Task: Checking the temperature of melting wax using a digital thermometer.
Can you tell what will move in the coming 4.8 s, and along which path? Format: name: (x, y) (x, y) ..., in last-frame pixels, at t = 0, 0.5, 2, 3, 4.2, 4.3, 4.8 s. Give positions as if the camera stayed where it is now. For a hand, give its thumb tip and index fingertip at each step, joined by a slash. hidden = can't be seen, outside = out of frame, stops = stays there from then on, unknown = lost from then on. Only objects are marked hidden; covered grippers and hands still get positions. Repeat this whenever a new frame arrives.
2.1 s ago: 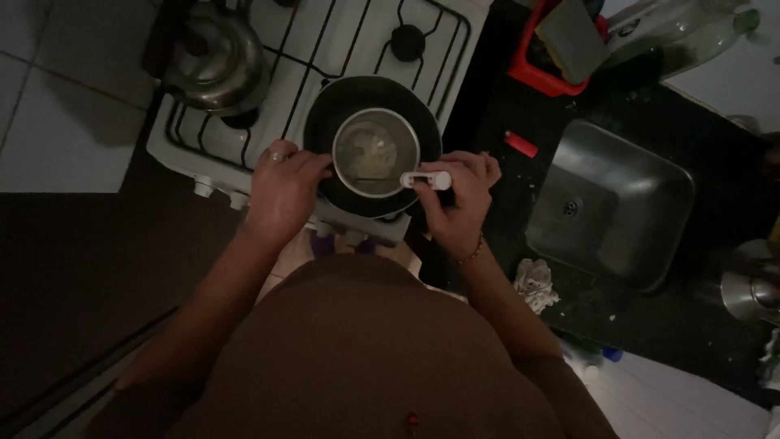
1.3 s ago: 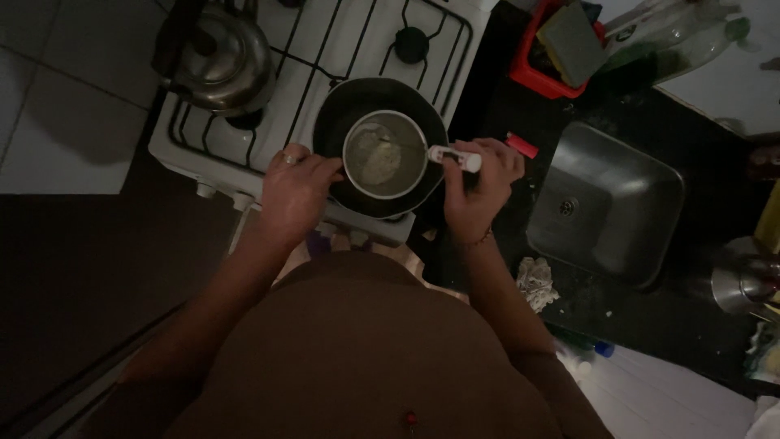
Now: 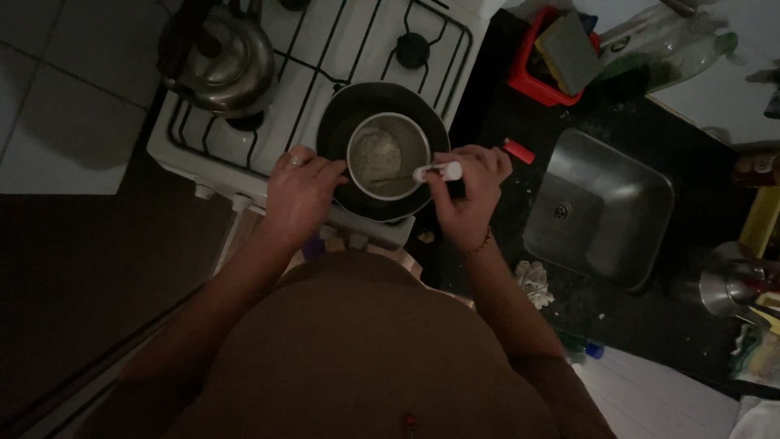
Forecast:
white digital probe thermometer: (436, 172) (435, 176) (433, 177) (429, 191) (451, 165) (448, 173) (450, 173)
right hand: (427, 170)/(438, 160) (424, 174)/(434, 164) (423, 174)/(434, 168) (418, 186)/(429, 182) (447, 162)/(454, 155) (443, 167)/(449, 165) (444, 167)/(452, 162)

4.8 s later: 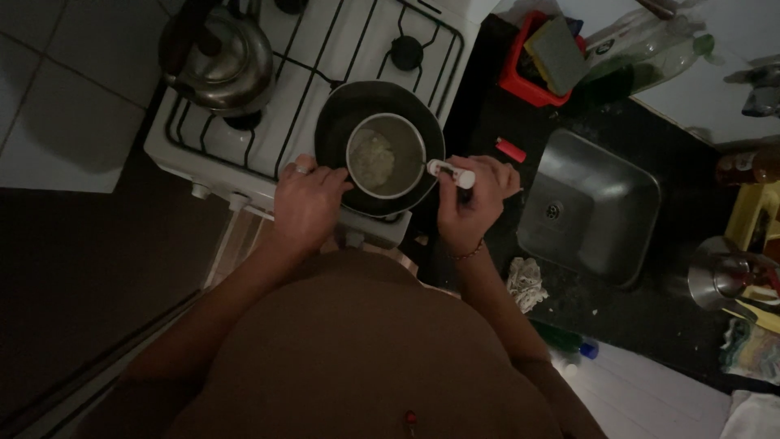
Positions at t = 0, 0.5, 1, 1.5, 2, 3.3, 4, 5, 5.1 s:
white digital probe thermometer: (450, 173) (436, 181) (447, 179) (427, 208) (434, 207) stops
right hand: (444, 168)/(452, 163) (426, 178)/(435, 172) (438, 174)/(448, 169) (411, 206)/(432, 200) (416, 205)/(438, 197) stops

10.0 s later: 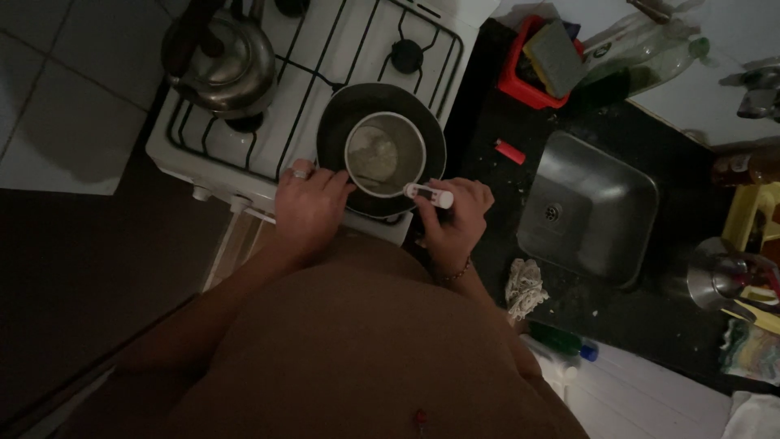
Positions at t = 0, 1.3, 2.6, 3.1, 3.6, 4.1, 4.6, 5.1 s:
white digital probe thermometer: (428, 194) (438, 176) (423, 175) (423, 175) (428, 169) (420, 164) (426, 163) (437, 147)
small metal pot of wax: (385, 155) (384, 154) (377, 148) (375, 146) (375, 144) stops
right hand: (417, 196)/(433, 184) (426, 175)/(439, 165) (411, 171)/(425, 164) (410, 175)/(425, 165) (413, 166)/(429, 157) (407, 163)/(422, 150) (416, 163)/(431, 150) (426, 147)/(442, 135)

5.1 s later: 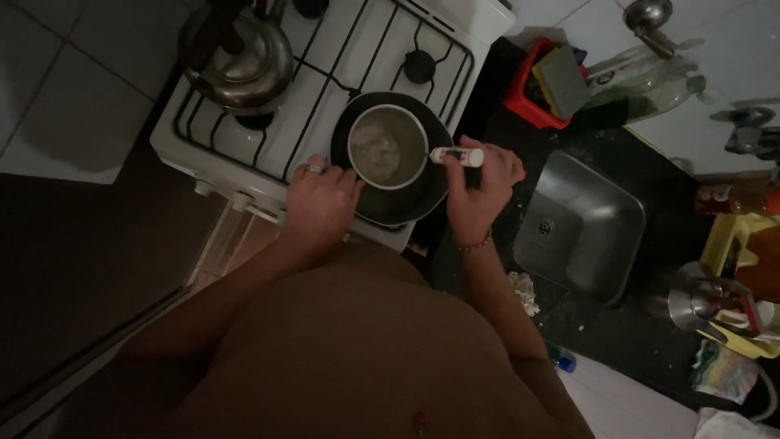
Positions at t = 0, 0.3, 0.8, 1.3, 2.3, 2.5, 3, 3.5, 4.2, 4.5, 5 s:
white digital probe thermometer: (456, 156) (433, 162) (433, 166) (443, 160) (458, 205) (459, 206) (455, 205) (444, 210) stops
small metal pot of wax: (388, 146) (389, 147) (390, 147) (390, 146) (400, 157) stops
right hand: (445, 155)/(463, 144) (422, 163)/(435, 155) (421, 165)/(438, 154) (431, 157)/(449, 150) (444, 201)/(465, 196) (445, 202)/(465, 196) (443, 203)/(458, 196) (431, 207)/(449, 199) stops

